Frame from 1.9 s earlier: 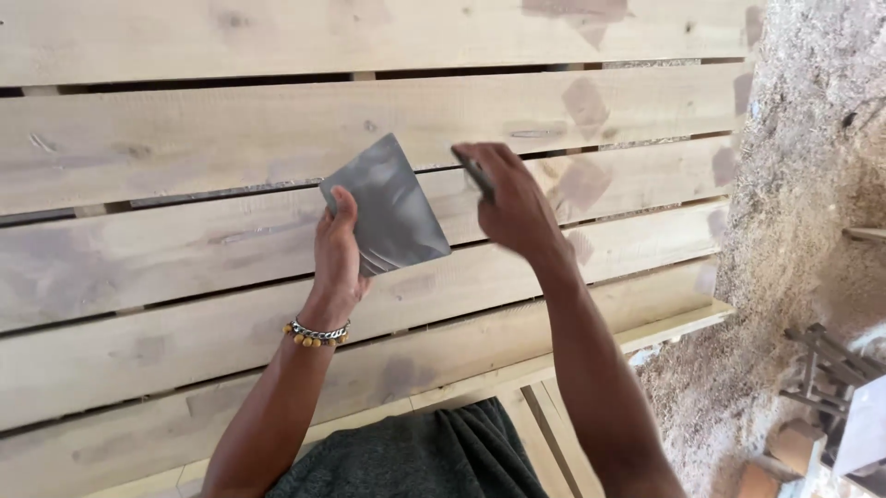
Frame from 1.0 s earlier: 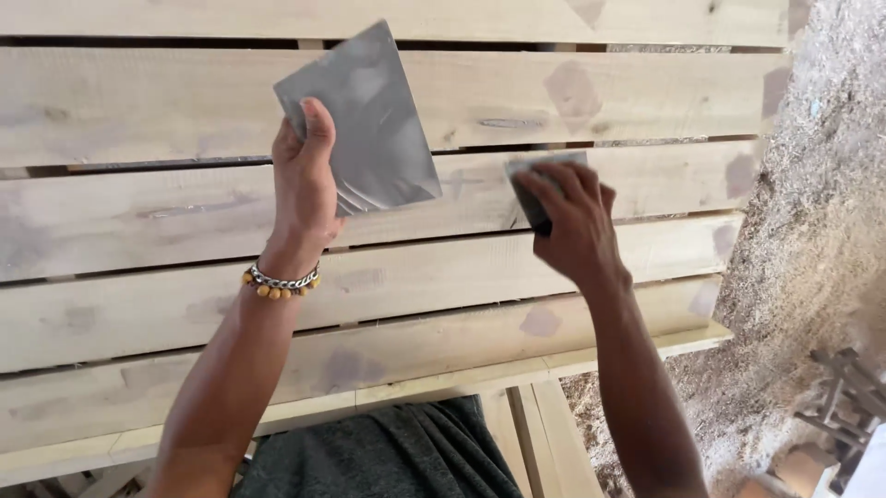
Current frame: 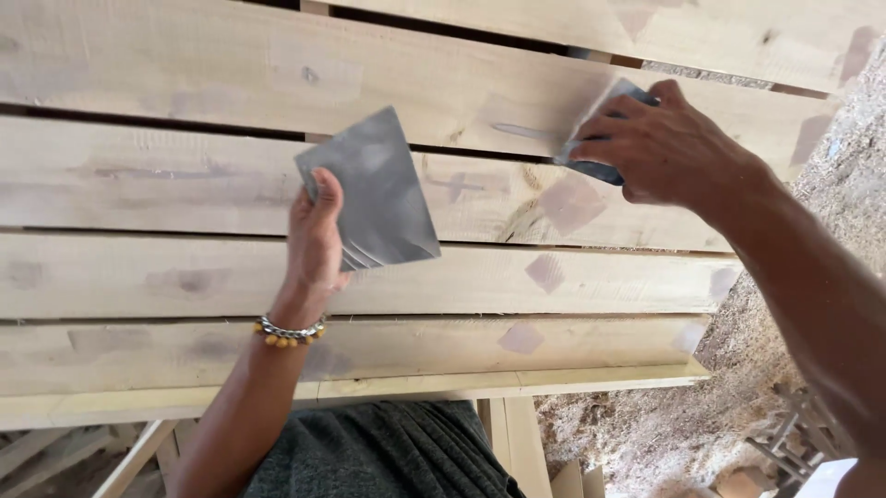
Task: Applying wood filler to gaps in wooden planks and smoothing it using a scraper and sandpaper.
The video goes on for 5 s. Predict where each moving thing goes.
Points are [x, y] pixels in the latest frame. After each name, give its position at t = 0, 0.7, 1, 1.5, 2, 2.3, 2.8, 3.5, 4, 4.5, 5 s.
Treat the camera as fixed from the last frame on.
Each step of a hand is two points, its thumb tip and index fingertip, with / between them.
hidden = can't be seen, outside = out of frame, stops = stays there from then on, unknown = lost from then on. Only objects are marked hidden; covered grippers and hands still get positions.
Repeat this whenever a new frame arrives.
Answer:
large square metal scraper: [372, 191] [493, 212] [423, 122] [414, 151] [395, 197] [398, 230] [415, 249] [423, 304] [385, 375] [357, 408] [433, 449]
small dark-handled scraper: [606, 131] [528, 259] [558, 219] [545, 246] [536, 227] [540, 248] [519, 279] [571, 286] [543, 241] [525, 356] [498, 444]
left hand: [319, 169]/[351, 159] [473, 198]/[466, 217] [382, 98]/[386, 125] [371, 124]/[401, 140] [347, 185]/[382, 179] [353, 206]/[393, 200] [375, 223]/[407, 217] [386, 309]/[397, 305] [345, 414]/[355, 357] [327, 450]/[341, 392] [402, 459]/[418, 429]
right hand: [627, 191]/[570, 160] [530, 316]/[506, 260] [545, 262]/[539, 205] [546, 281]/[527, 231] [543, 267]/[532, 218] [537, 274]/[525, 232] [537, 309]/[513, 269] [594, 319]/[537, 309] [577, 265]/[526, 262] [538, 347]/[490, 361] [503, 432]/[472, 456]

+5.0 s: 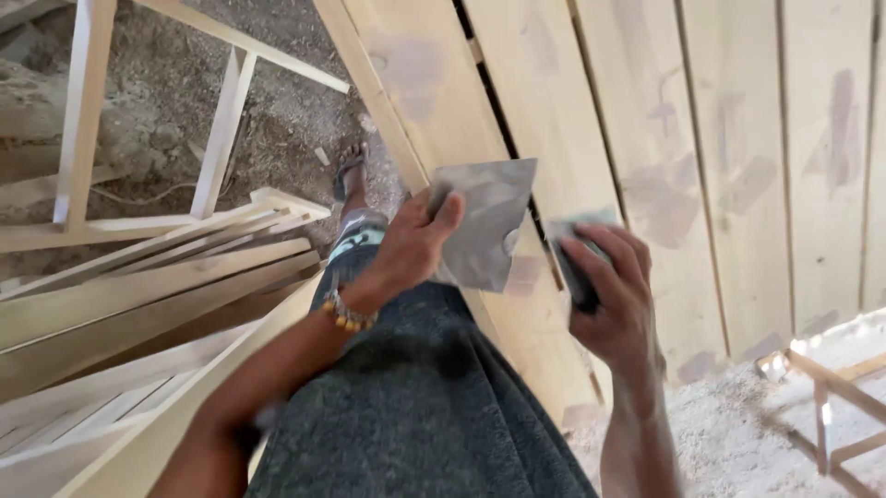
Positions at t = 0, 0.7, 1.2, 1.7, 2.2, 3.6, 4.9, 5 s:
large square metal scraper: [480, 221] [395, 6] [471, 142] [629, 184] [694, 311] [517, 91] outside outside
small dark-handled scraper: [581, 256] [476, 196] [494, 205] [561, 330] [670, 381] [471, 224] outside outside
left hand: [460, 192]/[476, 198] outside [468, 98]/[475, 140] [578, 171]/[595, 178] [638, 310]/[664, 299] outside/[569, 68] outside outside
right hand: [568, 264]/[567, 236] [463, 220]/[480, 168] [452, 238]/[516, 199] [544, 342]/[582, 334] [614, 387]/[695, 386] [518, 198]/[540, 201] outside outside

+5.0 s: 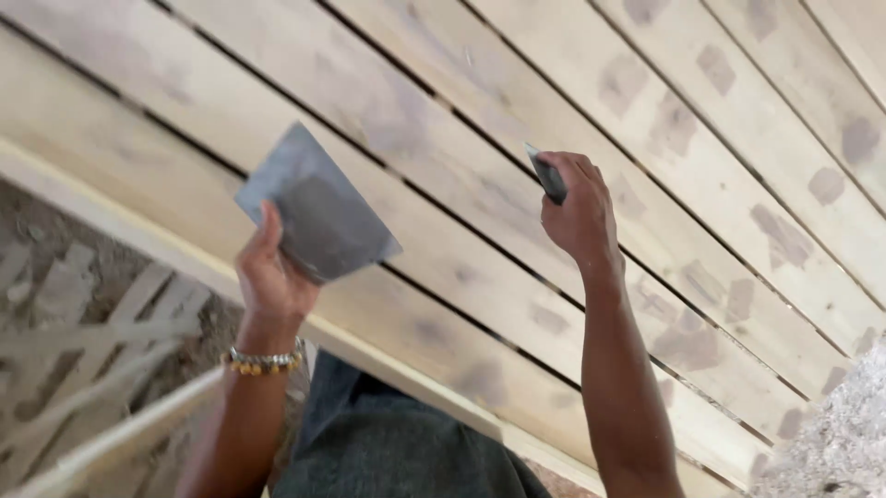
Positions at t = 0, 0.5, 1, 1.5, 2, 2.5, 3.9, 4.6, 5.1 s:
large square metal scraper: [316, 205] [337, 146] [552, 294] [683, 394] [653, 452] [648, 455] [715, 495] [675, 433] [649, 410]
small dark-handled scraper: [545, 174] [509, 103] [578, 355] [617, 480] [670, 497] [681, 486] [600, 471] [607, 462] [601, 471]
left hand: [259, 208]/[300, 184] [285, 109]/[333, 125] [557, 250]/[556, 267] [701, 380]/[681, 384] [691, 452]/[653, 433] [683, 462]/[644, 430] outside/[710, 478] [726, 436]/[689, 418] [688, 402]/[666, 404]
right hand: [553, 194]/[543, 156] [522, 134]/[514, 95] [557, 376]/[574, 353] [589, 495]/[629, 480] [651, 488]/outside [654, 478]/[696, 496] [590, 459]/[617, 473] [585, 459]/[620, 469] [577, 473]/[617, 476]

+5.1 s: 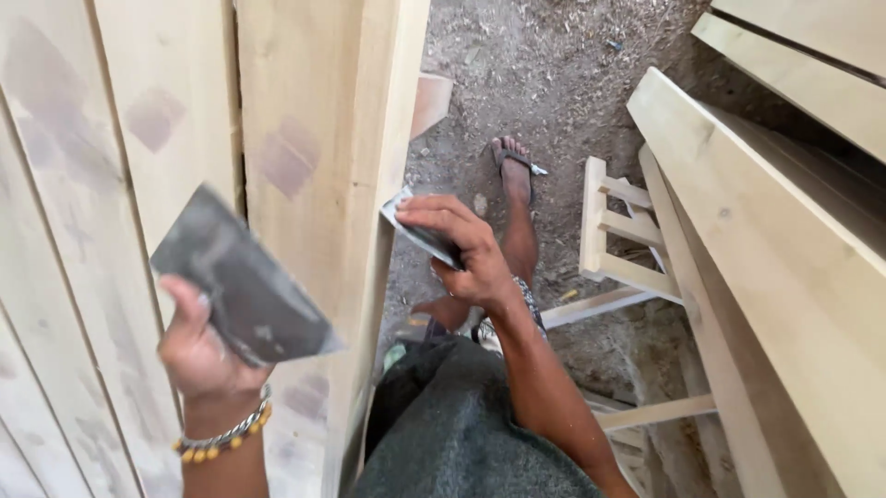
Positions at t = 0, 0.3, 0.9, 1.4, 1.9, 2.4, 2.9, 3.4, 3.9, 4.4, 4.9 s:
large square metal scraper: [242, 284] [319, 337] [269, 485] [317, 471] [317, 490] [310, 495] outside outside outside outside outside
small dark-handled scraper: [419, 231] [405, 402] outside [387, 356] [387, 380] [388, 375] [376, 384] [412, 380] [387, 359] outside outside
left hand: [165, 285]/[219, 256] [266, 344]/[293, 301] outside [262, 469]/[303, 451] [288, 477]/outside [282, 483]/outside [292, 482]/[311, 479] outside/[321, 465] outside/[334, 462] outside/[285, 496] outside
right hand: [446, 256]/[405, 216] [434, 450]/[424, 411] outside [402, 379]/[380, 350] [401, 393]/[373, 380] [398, 380]/[376, 381] [382, 395]/[366, 384] [424, 390]/[404, 372] [388, 379]/[378, 357] outside outside

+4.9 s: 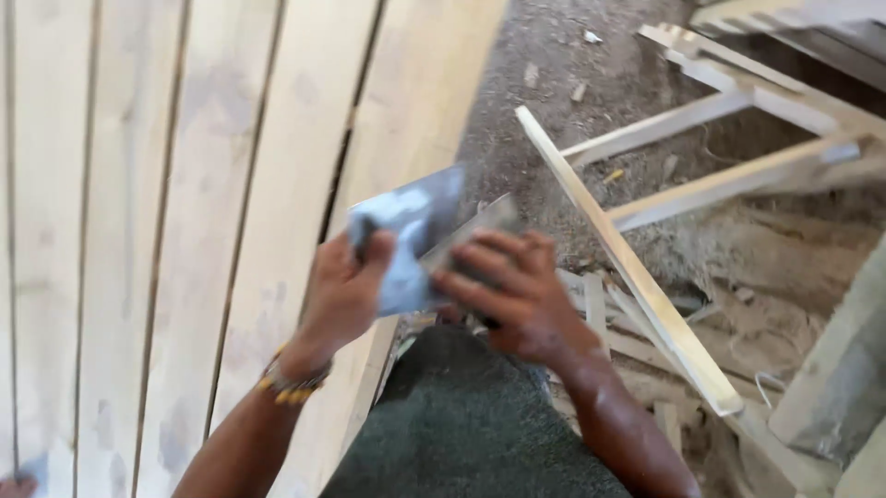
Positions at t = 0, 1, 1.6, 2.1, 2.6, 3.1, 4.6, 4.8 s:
large square metal scraper: [404, 238] [376, 310] [348, 282] [401, 383] [294, 426] [317, 454] outside outside
small dark-handled scraper: [471, 246] [431, 198] [470, 237] [496, 366] [416, 342] [408, 334] outside outside
left hand: [390, 235]/[384, 264] [352, 283]/[370, 270] [312, 274]/[351, 264] [368, 379]/[391, 364] [236, 431]/[279, 402] [285, 439]/[314, 432] outside/[315, 462] outside
right hand: [470, 304]/[442, 273] [437, 232]/[429, 183] [483, 269]/[464, 220] [487, 395]/[474, 379] [431, 369]/[423, 322] [407, 359]/[405, 323] outside outside

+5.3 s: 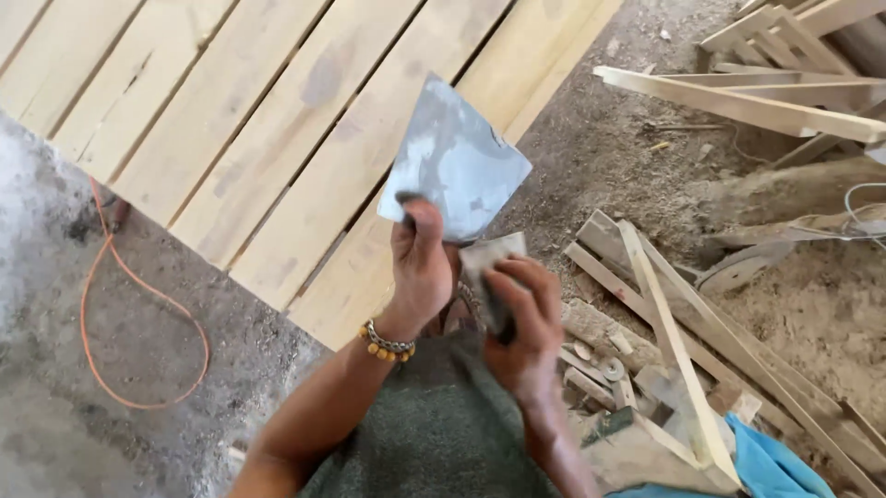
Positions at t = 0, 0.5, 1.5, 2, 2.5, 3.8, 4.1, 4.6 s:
large square metal scraper: [451, 160] [527, 226] [476, 227] [486, 282] [430, 247] [240, 348] [244, 355] [249, 339]
small dark-handled scraper: [491, 277] [527, 277] [532, 299] [541, 217] [575, 237] [437, 221] [445, 216] [437, 220]
left hand: [421, 212]/[442, 232] [502, 274]/[511, 213] [446, 213]/[487, 223] [455, 250]/[469, 233] [418, 208]/[422, 181] [197, 323]/[223, 317] [200, 333]/[230, 320] [205, 318]/[240, 299]
right hand: [484, 294]/[490, 272] [504, 304]/[528, 270] [522, 284]/[528, 279] [557, 192]/[541, 177] [575, 248]/[572, 220] [436, 240]/[445, 206] [439, 244]/[449, 206] [431, 246]/[444, 210]

